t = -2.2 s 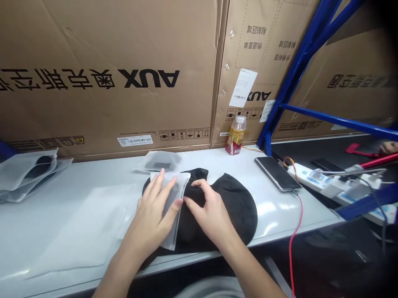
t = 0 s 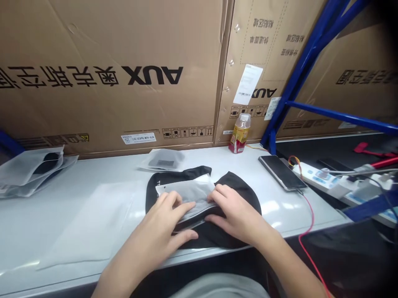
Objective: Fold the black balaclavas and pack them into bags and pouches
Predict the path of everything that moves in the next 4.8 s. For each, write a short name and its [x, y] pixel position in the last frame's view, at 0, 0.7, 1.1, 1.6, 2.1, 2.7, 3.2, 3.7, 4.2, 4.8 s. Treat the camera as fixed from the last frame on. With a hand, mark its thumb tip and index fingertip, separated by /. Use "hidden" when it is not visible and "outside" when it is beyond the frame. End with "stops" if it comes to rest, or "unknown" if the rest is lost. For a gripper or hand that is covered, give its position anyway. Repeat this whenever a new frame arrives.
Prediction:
frosted zip pouch: [185, 195] [192, 189] [191, 186] [200, 192] [202, 190] [205, 187] [207, 191] [214, 210] [209, 207] [217, 207]
left hand: [187, 223]/[197, 206] [199, 202]/[202, 210] [222, 209]/[225, 201] [202, 204]/[213, 205] [194, 203]/[199, 206] [219, 214]/[217, 212] [191, 199]/[200, 200] [196, 218]/[199, 212] [209, 205]/[211, 187] [223, 231]/[230, 212]
right hand: [215, 209]/[210, 205] [227, 210]/[222, 208] [227, 201]/[226, 208] [238, 207]/[238, 222] [242, 199]/[242, 208] [235, 204]/[232, 204] [244, 201]/[254, 212] [245, 227]/[244, 226] [215, 202]/[209, 184] [245, 178]/[231, 179]

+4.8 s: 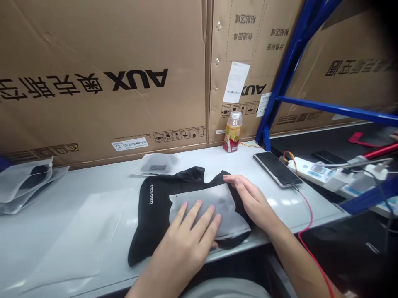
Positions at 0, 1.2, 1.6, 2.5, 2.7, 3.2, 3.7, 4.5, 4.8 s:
frosted zip pouch: [208, 213] [160, 155] stops
black balaclava with white logos: [165, 207] [165, 207] [205, 216] [199, 219] [201, 218] [197, 219] [201, 227] [199, 211] [199, 213]
left hand: [215, 239]/[222, 218] [168, 174]/[169, 167] [189, 244]/[198, 215] [176, 205]/[183, 195] [165, 186]/[171, 178] [159, 211]/[169, 201] [157, 272]/[165, 258] [185, 220]/[191, 206] [180, 222]/[189, 207]
right hand: [236, 180]/[224, 181] [222, 203]/[216, 194] [237, 189]/[232, 183] [225, 189]/[225, 194] [209, 176]/[204, 168] [218, 206]/[209, 197] [261, 240]/[244, 233] [214, 211]/[203, 200] [231, 207]/[226, 188]

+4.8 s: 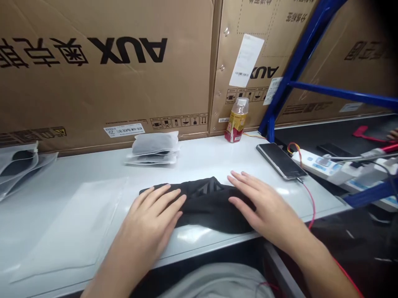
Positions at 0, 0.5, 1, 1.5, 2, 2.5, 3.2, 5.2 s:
black balaclava with white logos: [202, 205] [202, 203] [193, 202] [190, 205] [201, 192] [189, 201] [194, 216] [197, 227]
frosted zip pouch: [76, 227] [76, 227] [76, 227] [76, 227] [76, 227] [76, 227] [76, 227] [145, 215]
left hand: [180, 214]/[189, 198] [227, 225]/[225, 198] [196, 215]/[206, 213] [201, 214]/[206, 190] [212, 233]/[219, 199] [153, 193]/[166, 192] [196, 222]/[199, 194] [161, 199]/[151, 218]
right hand: [234, 198]/[229, 178] [237, 188]/[247, 173] [220, 222]/[206, 197] [230, 192]/[223, 189] [229, 188]/[234, 185] [191, 210]/[173, 195] [199, 211]/[189, 189] [196, 260]/[180, 209]

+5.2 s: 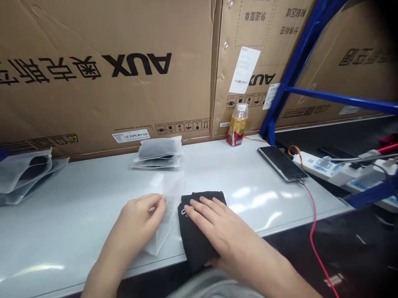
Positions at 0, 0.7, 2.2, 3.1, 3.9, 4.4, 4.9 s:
black balaclava with white logos: [202, 228] [196, 217] [180, 226] [190, 209] [193, 196] stops
frosted zip pouch: [155, 214] [162, 220] [158, 223] [179, 193] [191, 193] stops
left hand: [168, 200]/[158, 218] [172, 200]/[164, 218] [174, 214]/[176, 187] [187, 230]/[189, 192] [177, 208]/[196, 202] [172, 226]/[193, 212] [172, 213]/[175, 220]
right hand: [201, 259]/[186, 209] [211, 240]/[182, 204] [180, 267]/[165, 223] [206, 217]/[192, 195] [220, 203]/[214, 204] [232, 200]/[229, 203] [230, 207]/[224, 207]

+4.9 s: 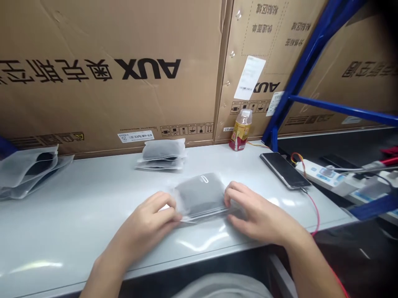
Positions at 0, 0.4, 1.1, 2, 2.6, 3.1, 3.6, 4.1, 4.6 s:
black balaclava with white logos: [199, 196] [201, 195] [187, 199] [191, 210] [193, 221] [193, 243] [166, 132] [165, 150] [165, 150]
frosted zip pouch: [199, 197] [201, 195] [185, 199] [190, 210] [192, 221] [195, 244] [168, 128] [165, 147] [165, 147]
left hand: [176, 214]/[179, 222] [175, 216]/[183, 220] [149, 218]/[155, 222] [189, 206]/[192, 185] [192, 221]/[194, 195] [193, 272]/[211, 248] [158, 144]/[166, 128] [194, 210]/[194, 182] [203, 233]/[204, 201]
right hand: [233, 212]/[228, 211] [184, 221]/[177, 217] [203, 216]/[199, 220] [190, 204]/[186, 183] [196, 219]/[194, 194] [230, 205]/[225, 189] [230, 206]/[223, 195] [224, 210]/[218, 194] [207, 226]/[202, 198]

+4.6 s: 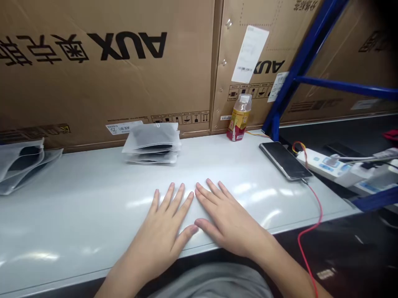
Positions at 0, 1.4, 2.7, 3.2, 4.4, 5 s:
black balaclava with white logos: [154, 142] [154, 142] [153, 138] [163, 216] [166, 218] [166, 219]
frosted zip pouch: [152, 138] [152, 138] [153, 134] [164, 218] [167, 220] [163, 221]
left hand: [194, 229]/[195, 195] [194, 220]/[196, 191] [126, 140]/[139, 134] [153, 247]/[179, 223] [152, 248]/[176, 226] [167, 238]/[163, 203]
right hand: [197, 221]/[194, 192] [197, 219]/[193, 190] [197, 218]/[193, 188] [189, 237]/[191, 244] [215, 171]/[214, 179] [176, 219]/[183, 224]

